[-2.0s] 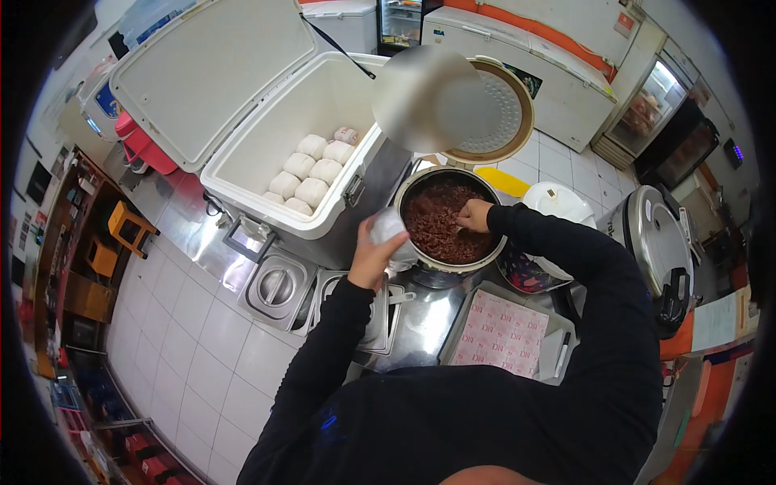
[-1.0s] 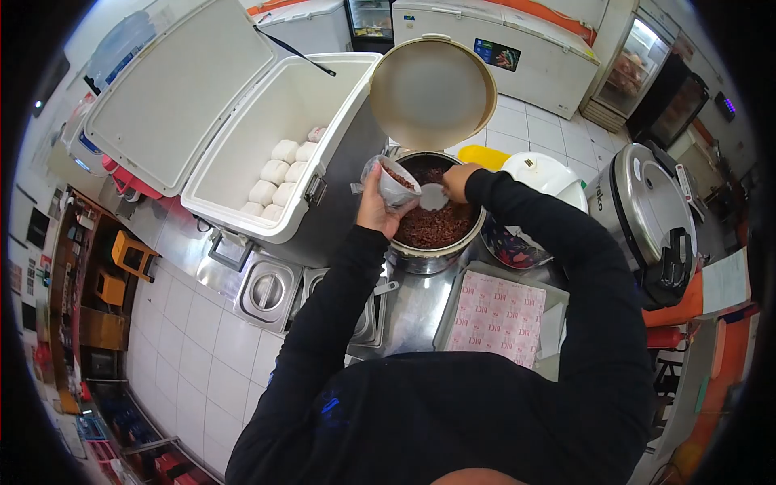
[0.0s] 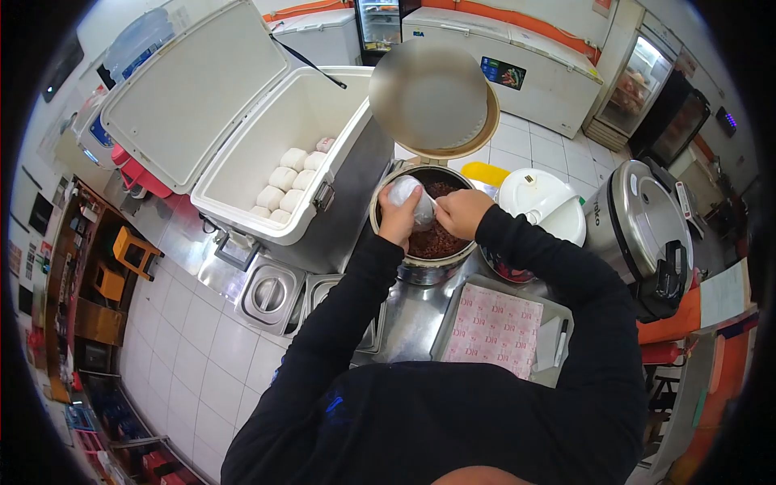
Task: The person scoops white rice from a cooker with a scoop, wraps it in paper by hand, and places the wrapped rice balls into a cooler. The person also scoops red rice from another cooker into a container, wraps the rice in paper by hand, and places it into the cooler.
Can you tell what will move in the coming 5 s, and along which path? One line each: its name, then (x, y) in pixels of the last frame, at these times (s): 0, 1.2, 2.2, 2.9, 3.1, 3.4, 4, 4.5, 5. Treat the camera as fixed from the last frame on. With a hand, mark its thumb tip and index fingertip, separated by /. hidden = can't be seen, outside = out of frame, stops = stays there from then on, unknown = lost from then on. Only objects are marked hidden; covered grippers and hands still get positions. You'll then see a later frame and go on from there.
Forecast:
white plastic rice scoop: (433, 204) (419, 208) (444, 220) stops
plastic-lined rice mold cup: (410, 200) (399, 209) (420, 277) (499, 344) (491, 329) (420, 302) (410, 303) stops
molded red rice portion: hidden hidden (424, 282) (487, 337) (498, 347) stops
left hand: (418, 190)/(395, 185) (390, 200)/(402, 189) (394, 275)/(426, 262) (500, 362)/(511, 339) (501, 341)/(499, 315) (446, 329)/(439, 298) (459, 389)/(469, 372) (462, 387)/(471, 374) (475, 345)/(474, 343)
right hand: (439, 212)/(449, 215) (440, 211)/(444, 222) (473, 236)/(477, 224) (511, 369)/(511, 358) (505, 371)/(510, 359) (498, 386)/(504, 374) (503, 375)/(506, 373) (502, 367)/(508, 365) (518, 366)/(522, 356)

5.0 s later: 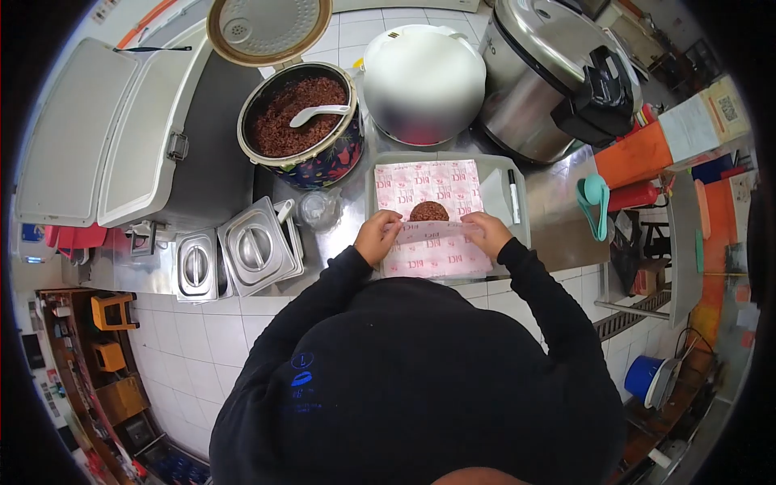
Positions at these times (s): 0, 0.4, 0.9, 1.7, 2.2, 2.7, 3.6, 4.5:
pink printed wrapping paper: (428, 209) (430, 218) (428, 228) (424, 238) (423, 239) (421, 233) (426, 240) (205, 223)
left hand: (399, 224)/(397, 222) (401, 206)/(395, 206) (419, 253)/(430, 238) (404, 268)/(422, 255) (400, 258)/(405, 252) (406, 233)/(400, 227) (412, 243)/(421, 224) (118, 256)/(73, 266)
right hand: (463, 233)/(464, 221) (459, 211)/(467, 219) (445, 221)/(438, 185) (451, 252)/(444, 249) (451, 251)/(447, 246) (445, 245)/(445, 232) (444, 241)/(450, 238) (131, 283)/(128, 250)

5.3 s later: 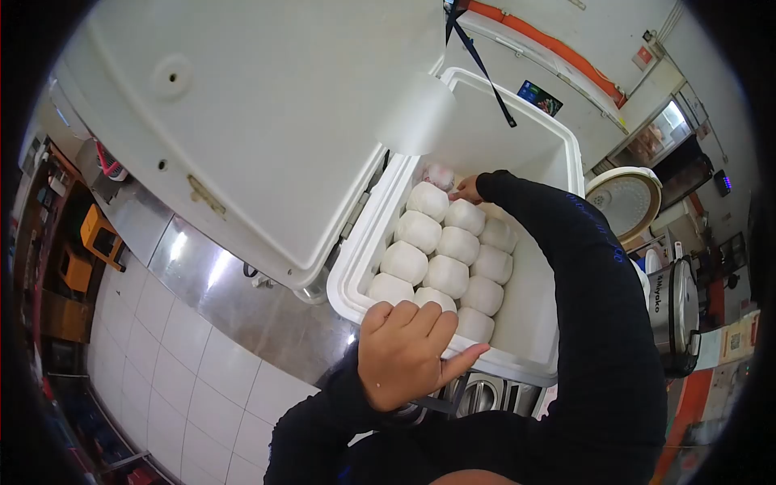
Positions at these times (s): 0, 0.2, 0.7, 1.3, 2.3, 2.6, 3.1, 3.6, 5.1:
white plastic rice scoop: (575, 305) (575, 305) (575, 305) (584, 296) (561, 305) (579, 284) (572, 289) (563, 301) (618, 299)
plastic-lined rice mold cup: hidden hidden hidden (532, 369) (532, 375) (569, 395) (541, 351) (547, 345) (584, 305)
left hand: (474, 346)/(446, 326) (473, 345)/(448, 325) (473, 346)/(467, 331) (548, 388)/(545, 364) (542, 395)/(540, 371) (582, 405)/(571, 381) (557, 365)/(547, 339) (560, 356)/(555, 332) (602, 301)/(595, 290)
right hand: (447, 200)/(456, 198) (449, 204)/(457, 199) (560, 177)/(568, 172) (592, 303)/(591, 288) (575, 295)/(574, 291) (591, 284)/(591, 281) (576, 285)/(577, 279) (559, 302)/(558, 303) (620, 301)/(621, 296)

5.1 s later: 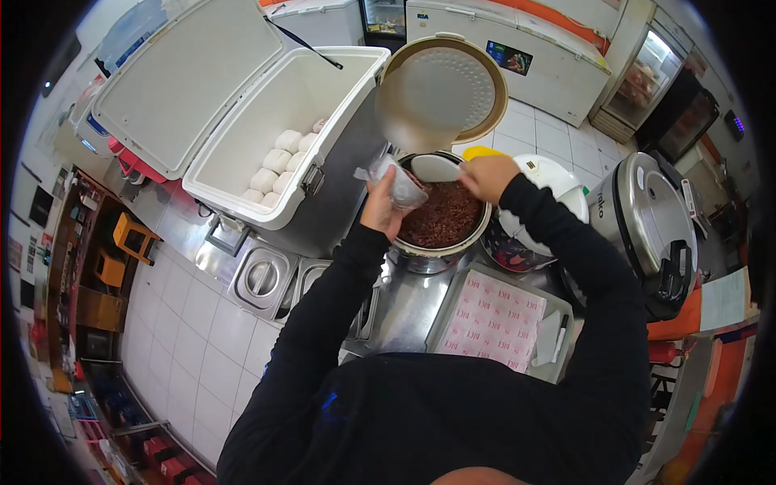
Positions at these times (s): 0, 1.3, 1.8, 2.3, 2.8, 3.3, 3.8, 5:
white plastic rice scoop: (441, 170) (432, 188) (430, 181) (435, 158) (417, 197) (424, 192) (434, 206) (434, 206)
plastic-lined rice mold cup: (399, 186) (411, 188) (402, 192) (397, 183) (400, 184) (381, 194) (459, 316) (407, 302)
molded red rice portion: hidden hidden hidden (406, 179) (398, 187) (391, 194) hidden (493, 341)
left hand: (390, 167)/(403, 165) (413, 168)/(404, 162) (386, 172)/(412, 167) (390, 173)/(399, 159) (408, 185)/(392, 163) (375, 189)/(381, 175) (469, 321)/(468, 299) (458, 376)/(471, 351)
right hand: (461, 178)/(471, 175) (447, 209)/(457, 206) (452, 194)/(452, 193) (457, 166)/(456, 168) (427, 204)/(432, 228) (440, 200)/(452, 224) (506, 334)/(509, 332) (495, 372)/(497, 369)

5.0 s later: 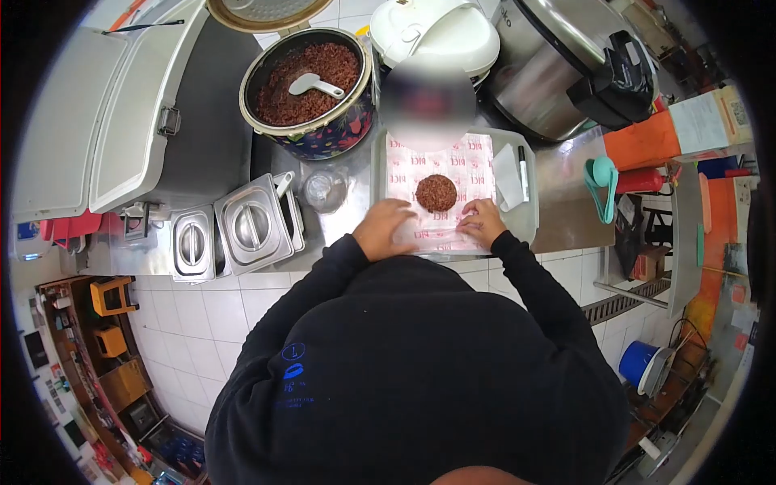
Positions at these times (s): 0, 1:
left hand: (413, 247)/(416, 213) (411, 198)/(399, 205)
right hand: (461, 231)/(463, 227) (459, 203)/(467, 208)

